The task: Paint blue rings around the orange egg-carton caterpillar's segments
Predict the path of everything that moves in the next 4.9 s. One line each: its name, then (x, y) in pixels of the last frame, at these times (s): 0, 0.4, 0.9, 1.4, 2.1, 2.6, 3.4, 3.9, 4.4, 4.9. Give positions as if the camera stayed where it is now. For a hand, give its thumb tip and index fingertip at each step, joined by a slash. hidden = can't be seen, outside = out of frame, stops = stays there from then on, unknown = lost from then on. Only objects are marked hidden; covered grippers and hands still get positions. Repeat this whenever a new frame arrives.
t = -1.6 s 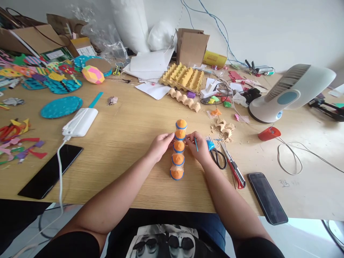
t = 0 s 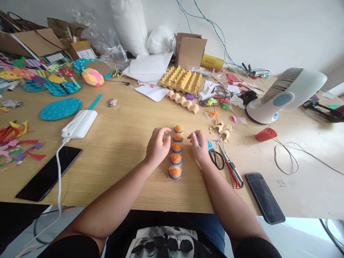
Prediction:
thin blue sculpting tool: (198, 142) (202, 146) (193, 148) (209, 139) (189, 159) (189, 150) stops
small bag of blue clay: (210, 145) (210, 145) (210, 145) (210, 145) (210, 145) (210, 145) (205, 143) (191, 156) (194, 157) (191, 158)
left hand: (168, 137)/(171, 132) (171, 136)/(172, 131) (166, 134)/(164, 129) (168, 137)/(169, 132) (170, 139)/(172, 134) (170, 139)/(172, 133) (171, 139)/(174, 134) (182, 149)/(182, 153) (185, 157)/(186, 157) (184, 157)/(183, 162)
right hand: (192, 134)/(191, 139) (197, 133)/(190, 134) (184, 139)/(185, 145) (203, 132)/(202, 137) (190, 153)/(187, 153) (192, 152)/(186, 151) (201, 144)/(203, 139) (196, 151)/(188, 150) (187, 157)/(186, 159) (189, 156)/(191, 160)

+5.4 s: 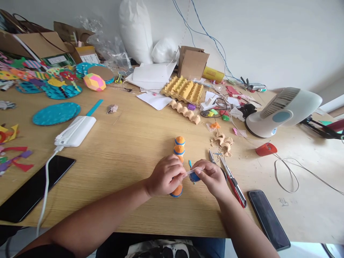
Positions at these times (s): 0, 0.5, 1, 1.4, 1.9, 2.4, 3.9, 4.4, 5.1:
small bag of blue clay: (194, 176) (194, 176) (193, 178) (192, 180) (192, 178) (190, 178) (230, 135) (229, 129) (232, 130)
left hand: (185, 173)/(184, 179) (185, 172)/(184, 177) (188, 177)/(187, 171) (187, 177)/(186, 178) (187, 176)/(186, 178) (187, 175)/(185, 178) (166, 143)/(166, 143) (166, 145)/(166, 144) (165, 146)/(166, 144)
right hand: (195, 170)/(195, 174) (198, 166)/(193, 173) (193, 174)/(193, 179) (194, 177)/(192, 180) (193, 177)/(191, 178) (191, 177)/(191, 179) (233, 129)/(233, 130) (230, 123)/(230, 123) (212, 114)/(218, 113)

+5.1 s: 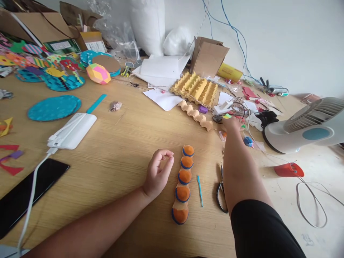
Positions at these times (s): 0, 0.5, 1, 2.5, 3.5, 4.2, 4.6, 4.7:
small bag of yellow clay: (227, 116) (241, 126) (234, 227) (218, 220) (217, 223) (216, 222) stops
left hand: (171, 158)/(172, 156) (172, 158)/(173, 157) (182, 177)/(183, 180) (196, 204)/(190, 209) (198, 211)/(190, 215) (196, 207)/(194, 214) (197, 207)/(194, 216) (196, 205)/(194, 212)
right hand: (225, 120)/(232, 118) (239, 127)/(241, 124) (220, 190)/(220, 183) (206, 202)/(198, 212) (202, 208)/(201, 216) (205, 207)/(201, 212) stops

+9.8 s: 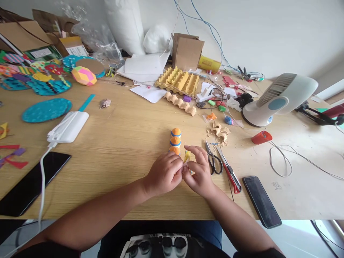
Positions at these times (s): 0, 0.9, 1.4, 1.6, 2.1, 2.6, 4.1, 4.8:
left hand: (181, 166)/(180, 173) (179, 160)/(176, 169) (176, 159)/(175, 168) (176, 157)/(176, 156) (179, 160)/(186, 161) (179, 160)/(183, 161) (180, 160)/(181, 160) (178, 158)/(177, 160)
right hand: (185, 166)/(186, 173) (188, 164)/(188, 172) (179, 168)/(181, 151) (182, 165)/(183, 151) (180, 169)/(183, 147) (186, 164)/(182, 149) (184, 169)/(181, 162) (186, 166)/(187, 160)

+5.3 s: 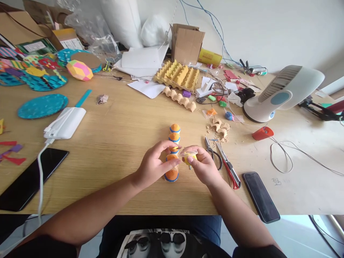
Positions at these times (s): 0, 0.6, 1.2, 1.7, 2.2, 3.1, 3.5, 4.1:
small bag of yellow clay: (189, 157) (195, 155) (193, 156) (197, 159) (192, 154) (183, 158) stops
left hand: (181, 160)/(176, 148) (179, 156)/(174, 144) (172, 156)/(183, 152) (176, 159)/(188, 156) (176, 154)/(182, 151) (180, 159)/(184, 158) (181, 159)/(186, 154) (180, 159)/(183, 159)
right hand: (187, 157)/(185, 154) (191, 151)/(188, 154) (184, 157)/(186, 145) (189, 154)/(185, 153) (193, 148)/(191, 157) (185, 156)/(184, 166) (182, 159)/(182, 159) (185, 155)/(186, 163)

